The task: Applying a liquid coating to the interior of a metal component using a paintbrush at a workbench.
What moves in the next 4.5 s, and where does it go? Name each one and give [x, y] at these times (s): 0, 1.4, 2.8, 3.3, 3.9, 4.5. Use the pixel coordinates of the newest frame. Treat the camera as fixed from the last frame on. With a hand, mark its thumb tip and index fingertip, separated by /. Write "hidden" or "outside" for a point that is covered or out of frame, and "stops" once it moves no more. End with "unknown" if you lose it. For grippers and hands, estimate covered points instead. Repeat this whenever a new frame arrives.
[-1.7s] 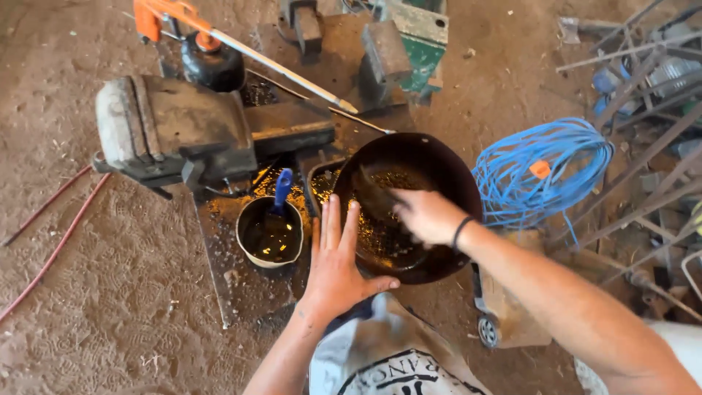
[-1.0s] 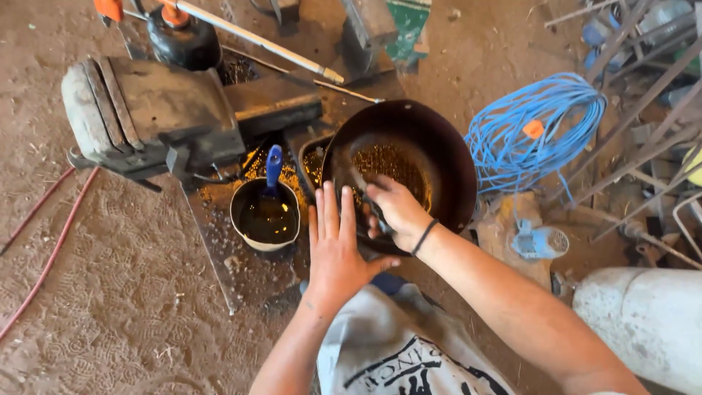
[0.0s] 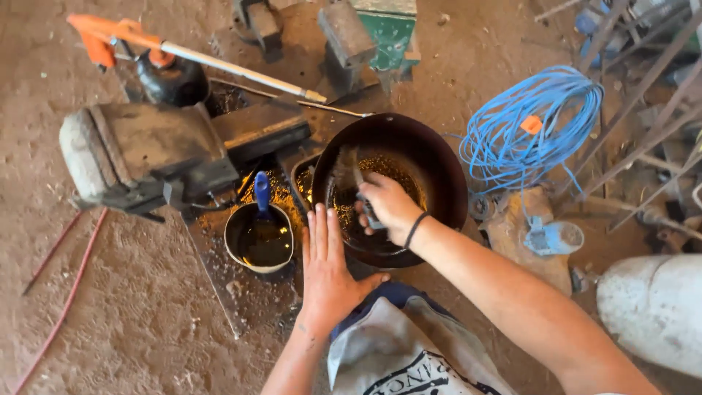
wire brush: [360, 189] hidden hidden hidden hidden [375, 140]
left hand: [387, 279]/[331, 209] [400, 291]/[338, 210] [400, 275]/[331, 210] stops
right hand: [356, 192]/[357, 184] [438, 220]/[443, 215] [431, 173]/[434, 183] [430, 177]/[440, 182] [444, 182]/[446, 187] [389, 145]/[381, 139]

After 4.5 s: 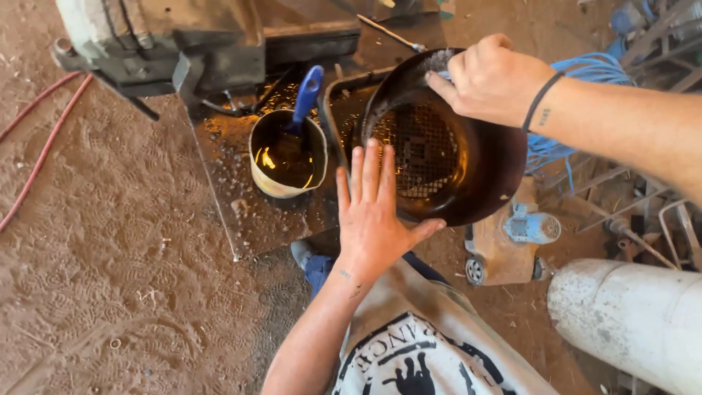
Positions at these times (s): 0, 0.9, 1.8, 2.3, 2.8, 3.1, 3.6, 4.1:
wire brush: [441, 72] [430, 195] [457, 191] [453, 175] [431, 68] [411, 76] [495, 153] hidden
left hand: [445, 223]/[385, 150] [448, 225]/[388, 150] [437, 242]/[382, 155] [460, 229]/[354, 186] [469, 215]/[377, 186] [458, 220]/[374, 182] [452, 223]/[386, 166] [447, 224]/[382, 168]
right hand: [457, 81]/[447, 74] [446, 187]/[472, 198] [470, 179]/[473, 188] [495, 171]/[481, 171] [444, 86]/[449, 82] [440, 92]/[446, 86] [492, 131]/[493, 133] [479, 100]/[482, 100]

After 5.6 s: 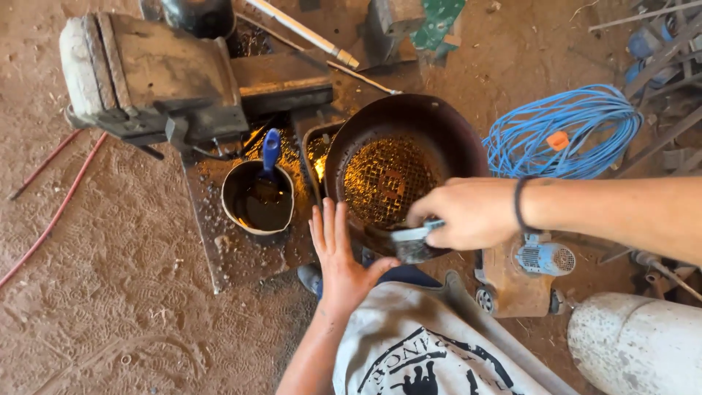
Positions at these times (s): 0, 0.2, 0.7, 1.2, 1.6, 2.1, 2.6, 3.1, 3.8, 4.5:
wire brush: [415, 235] [380, 193] [363, 165] [364, 136] [365, 142] [427, 115] [393, 62] [367, 76] stops
blue-handled paintbrush: [270, 157] [270, 157] [270, 157] [270, 157] [270, 157] [270, 157] [270, 157] [300, 159] [386, 274] [421, 178]
metal can of coating: [258, 199] [258, 199] [258, 199] [258, 199] [258, 199] [258, 199] [258, 199] [285, 204] [326, 269] [295, 294]
left hand: [402, 265]/[340, 203] [389, 271]/[320, 196] [396, 274]/[315, 191] [402, 268]/[327, 195] [403, 268]/[328, 195] [400, 268]/[332, 198] [309, 231]/[221, 221] [308, 221]/[239, 202] [343, 299]/[283, 252] [332, 310]/[249, 302]
right hand: [424, 231]/[410, 231] [397, 190]/[380, 185] [395, 185]/[386, 145] [394, 125]/[403, 122] [394, 133]/[408, 127] [457, 125]/[492, 125] [420, 65]/[418, 56] [423, 185]/[381, 128] [398, 283]/[390, 272] [423, 172]/[420, 167]

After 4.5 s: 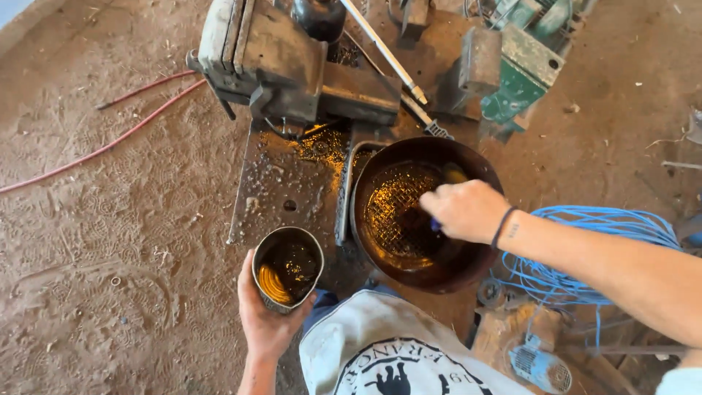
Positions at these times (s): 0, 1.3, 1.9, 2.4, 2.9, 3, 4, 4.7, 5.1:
blue-handled paintbrush: [437, 219] [397, 206] [410, 213] [411, 230] [429, 227] [438, 192] [434, 183] [455, 167] [509, 176]
left hand: [312, 298]/[249, 256] [300, 288]/[243, 240] [296, 296]/[239, 248] [300, 296]/[242, 248] [304, 297]/[246, 251] [305, 297]/[248, 251] [312, 301]/[258, 250] [308, 294]/[258, 242] [301, 299]/[253, 246]
right hand: [440, 215]/[439, 209] [381, 209]/[384, 213] [397, 215]/[396, 211] [399, 234]/[408, 236] [423, 237]/[430, 237] [436, 203]/[440, 201] [454, 199]/[446, 205] [466, 180]/[471, 186] [502, 172]/[515, 178]

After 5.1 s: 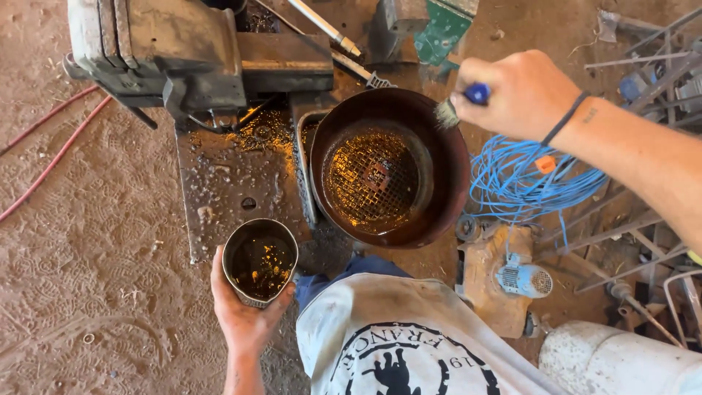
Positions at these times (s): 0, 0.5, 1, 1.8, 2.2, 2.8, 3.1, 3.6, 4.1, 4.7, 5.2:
blue-handled paintbrush: [463, 102] [466, 139] [467, 168] [374, 120] [371, 112] [395, 121] [363, 157] [358, 152] [387, 195] [404, 202] [433, 168]
metal can of coating: [260, 262] [252, 258] [245, 260] [245, 279] [289, 298] [344, 331] [343, 330] [314, 342] [245, 340] [222, 337] [223, 336]
left hand: [288, 289]/[218, 251] [279, 287]/[209, 246] [272, 290]/[202, 246] [276, 306]/[198, 272] [325, 312]/[242, 306] [384, 324]/[310, 360] [382, 326]/[310, 362] [355, 339]/[274, 371] [291, 349]/[193, 356] [263, 358]/[174, 333] [264, 358]/[175, 332]
right hand: [456, 99]/[470, 102] [453, 144]/[473, 152] [434, 169]/[470, 174] [390, 126]/[400, 135] [389, 115]/[395, 122] [389, 115]/[393, 114] [380, 152]/[394, 150] [383, 157]/[393, 152] [373, 192]/[386, 196] [389, 197]/[406, 205] [420, 165]/[433, 165]

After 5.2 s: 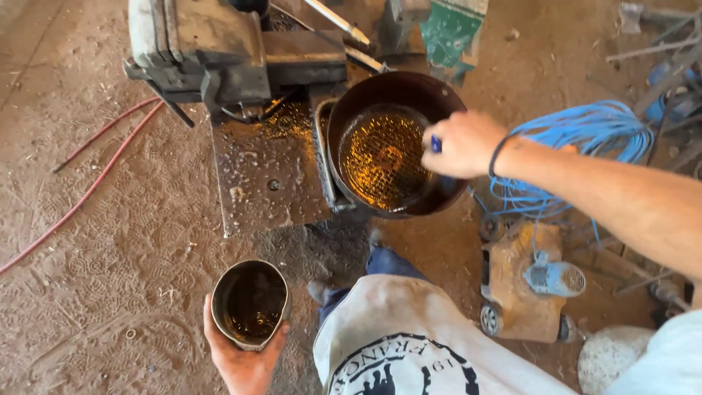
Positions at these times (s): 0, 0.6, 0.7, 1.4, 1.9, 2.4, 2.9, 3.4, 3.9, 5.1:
blue-handled paintbrush: [437, 148] [409, 110] [442, 119] [394, 112] [396, 142] [411, 131] [397, 122] [388, 109] [380, 128] [375, 282]
metal can of coating: [250, 303] [255, 300] [257, 297] [289, 310] [295, 306] [291, 297] [290, 292] [292, 293] [302, 281] [331, 278]
left hand: [286, 324]/[209, 296] [289, 319]/[213, 294] [291, 316]/[215, 293] [327, 316]/[247, 320] [337, 310]/[255, 323] [333, 305]/[249, 312] [332, 300]/[250, 302] [330, 302]/[250, 303] [338, 297]/[263, 289] [351, 297]/[323, 266]
right hand: [423, 145]/[437, 146] [422, 119]/[423, 125] [434, 123]/[441, 128] [397, 108]/[402, 106] [406, 143]/[408, 142] [412, 142]/[409, 139] [396, 130]/[404, 128] [386, 115]/[392, 110] [378, 139]/[386, 136] [357, 283]/[368, 283]

